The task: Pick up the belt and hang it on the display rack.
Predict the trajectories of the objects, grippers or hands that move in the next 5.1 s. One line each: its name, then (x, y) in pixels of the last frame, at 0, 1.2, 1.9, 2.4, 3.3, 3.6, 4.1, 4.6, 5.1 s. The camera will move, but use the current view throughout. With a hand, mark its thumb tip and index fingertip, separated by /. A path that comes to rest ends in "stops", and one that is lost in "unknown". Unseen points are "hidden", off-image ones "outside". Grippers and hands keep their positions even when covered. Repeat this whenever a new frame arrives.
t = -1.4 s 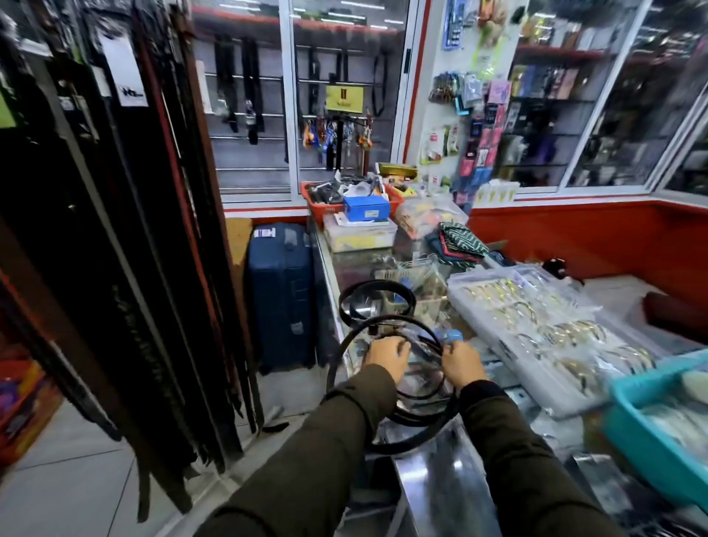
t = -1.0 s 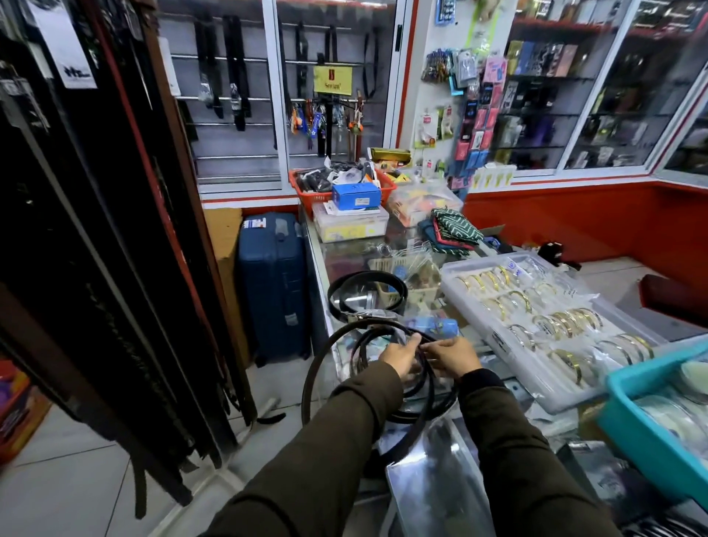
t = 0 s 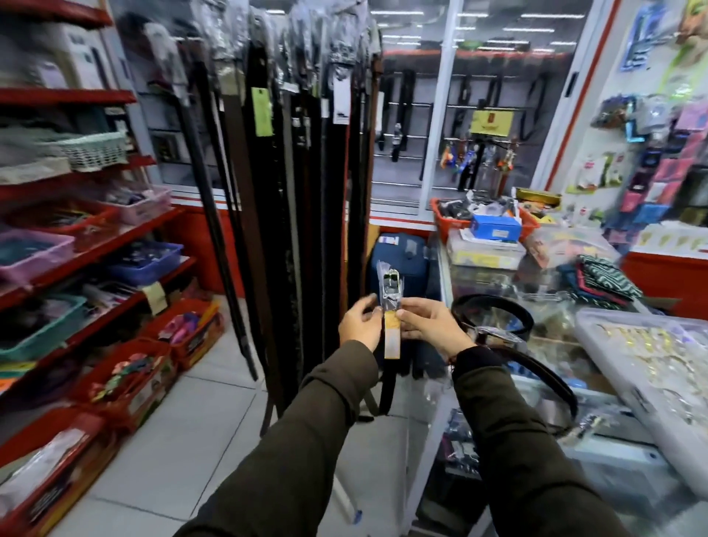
dark brown belt with yellow tag: (389, 368) (82, 147) (119, 147) (157, 142) stops
dark belt with barcode tag: (540, 379) (540, 379) (540, 379) (540, 379) (526, 382) (523, 373) (467, 353) (366, 354) (253, 293)
left hand: (380, 310)/(374, 296) outside (189, 49)/(186, 33) (284, 198)/(274, 162) (516, 382)/(519, 363) (563, 435)/(551, 434) (509, 383)/(514, 379) (366, 320)/(367, 310) (255, 193)/(255, 188)
right hand: (400, 314)/(397, 305) (185, 16)/(191, 4) (232, 63)/(228, 48) (309, 195)/(319, 163) (578, 419)/(593, 442) unknown

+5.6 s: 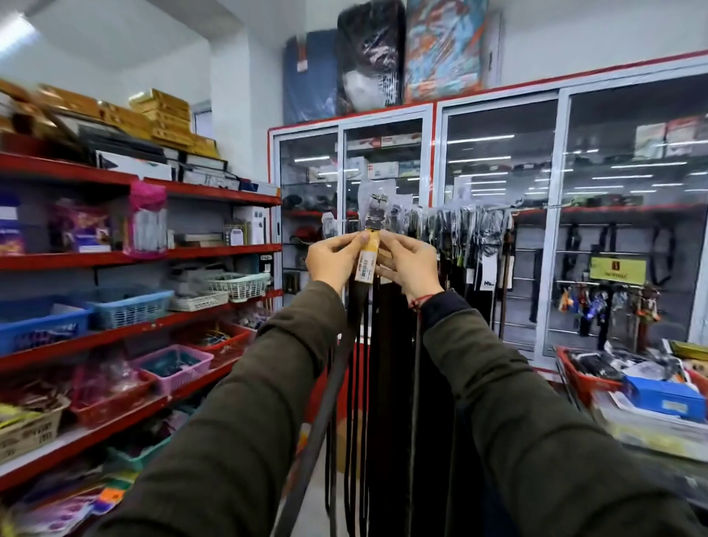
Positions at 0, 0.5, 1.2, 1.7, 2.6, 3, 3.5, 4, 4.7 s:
dark belt with barcode tag: (337, 376) (369, 361) (375, 368) (364, 378) stops
black belt with silver buckle: outside outside outside outside outside outside outside (569, 534) (532, 369)
left hand: (366, 238)/(363, 239) (363, 231)/(363, 233) (371, 255)/(370, 246) (470, 382)/(457, 341) outside outside (612, 515)/(604, 502) (556, 417)/(541, 404) (527, 233)/(509, 230)
right hand: (381, 238)/(375, 237) (375, 227)/(373, 228) (400, 258)/(393, 248) (489, 380)/(494, 354) outside outside (632, 516)/(629, 511) (573, 416)/(574, 396) (542, 235)/(536, 228)

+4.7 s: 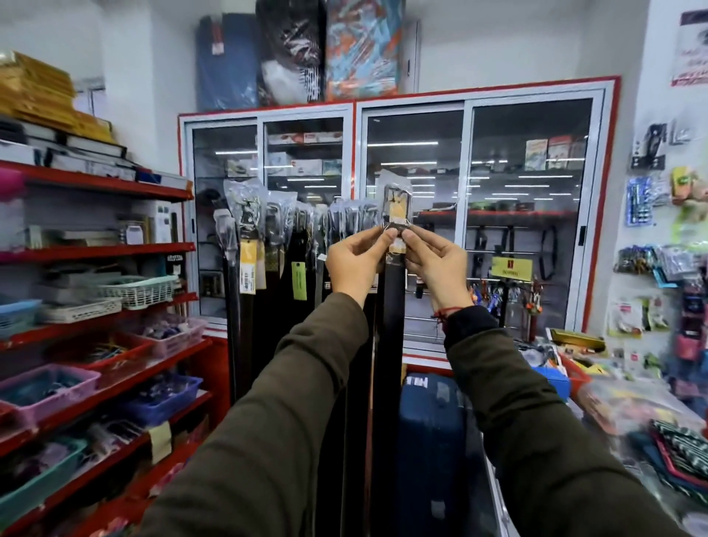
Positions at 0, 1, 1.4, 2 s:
black belt with silver buckle: (388, 376) (373, 359) stops
left hand: (393, 234)/(381, 231) (371, 258)/(367, 216) (337, 247)/(332, 205) (246, 252)/(238, 213)
right hand: (406, 237)/(405, 230) (380, 251)/(389, 215) (370, 251)/(377, 219) (262, 250)/(268, 214)

